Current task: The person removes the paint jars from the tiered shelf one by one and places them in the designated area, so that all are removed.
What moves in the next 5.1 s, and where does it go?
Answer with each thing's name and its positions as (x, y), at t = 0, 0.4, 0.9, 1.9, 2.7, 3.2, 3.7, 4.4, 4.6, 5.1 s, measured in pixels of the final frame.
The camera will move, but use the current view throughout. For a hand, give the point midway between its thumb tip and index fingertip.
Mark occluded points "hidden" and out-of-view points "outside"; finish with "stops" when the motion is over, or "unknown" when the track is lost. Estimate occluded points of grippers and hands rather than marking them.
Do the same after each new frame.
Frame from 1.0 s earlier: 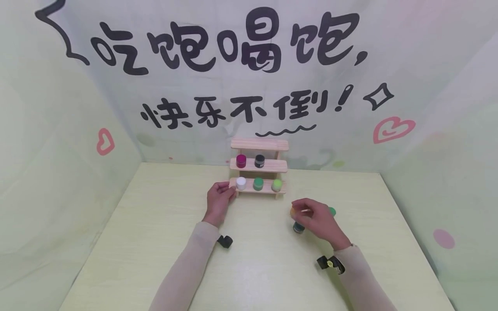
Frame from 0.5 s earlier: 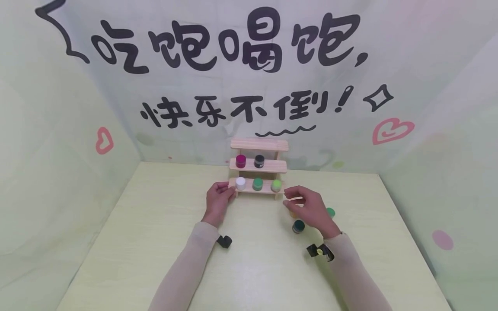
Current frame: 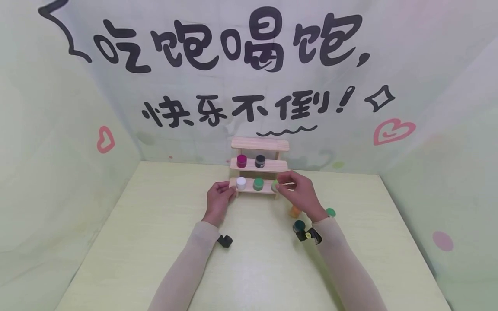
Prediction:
black paint jar: (260, 161) (260, 161) (260, 160) (264, 163) (273, 174) (281, 182) (292, 191) (302, 205) (304, 208) (310, 219)
right hand: (278, 182) (270, 169) (262, 161) (263, 164) (273, 173) (281, 182) (293, 192) (303, 205) (306, 210) (312, 220)

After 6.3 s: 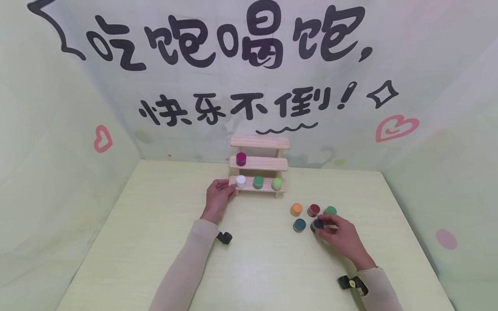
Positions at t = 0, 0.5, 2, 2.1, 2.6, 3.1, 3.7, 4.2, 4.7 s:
right hand: (320, 226) (321, 220) (284, 187) (282, 185) (266, 175) (252, 164) (240, 158) (241, 159) (247, 164)

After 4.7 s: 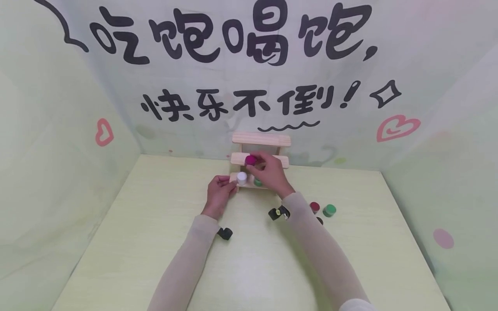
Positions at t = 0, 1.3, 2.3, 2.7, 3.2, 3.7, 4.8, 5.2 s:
magenta paint jar: (250, 162) (277, 187) (304, 206) (315, 211) (326, 215) (332, 222) stops
right hand: (249, 161) (275, 186) (304, 205) (315, 211) (327, 214) (333, 221) (337, 222) (337, 212)

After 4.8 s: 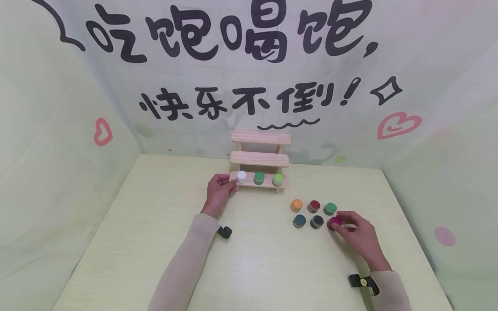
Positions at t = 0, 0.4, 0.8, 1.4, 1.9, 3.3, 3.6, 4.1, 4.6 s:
lime green paint jar: (278, 179) (278, 179) (278, 179) (278, 179) (278, 179) (282, 182) (286, 188) (291, 196) (295, 206)
right hand: (337, 220) (338, 210) (327, 200) (310, 189) (294, 181) (282, 182) (286, 187) (292, 196) (295, 207)

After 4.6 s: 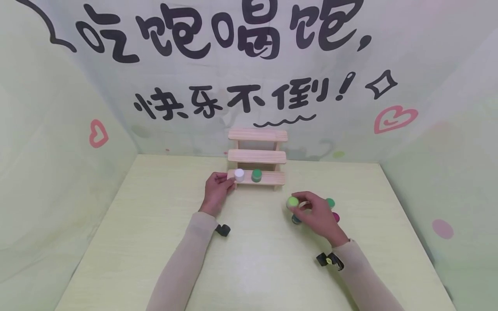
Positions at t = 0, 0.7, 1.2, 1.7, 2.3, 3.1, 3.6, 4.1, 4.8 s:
lime green paint jar: (293, 203) (298, 223) (300, 234) stops
right hand: (293, 204) (300, 225) (302, 238) (303, 239) (303, 231) (288, 211) (280, 200) (267, 187) (258, 174)

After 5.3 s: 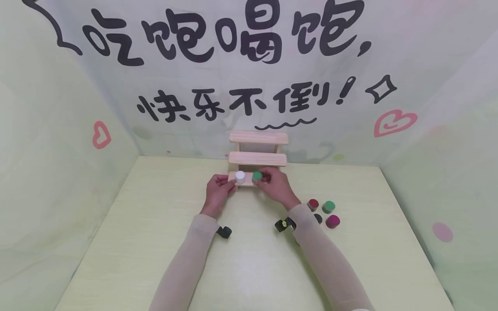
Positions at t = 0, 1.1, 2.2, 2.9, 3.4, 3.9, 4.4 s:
green paint jar: (258, 177) (267, 184) (281, 199) (292, 210) (303, 218) (314, 227) (318, 234)
right hand: (257, 177) (267, 184) (282, 200) (293, 211) (304, 218) (315, 227) (320, 235)

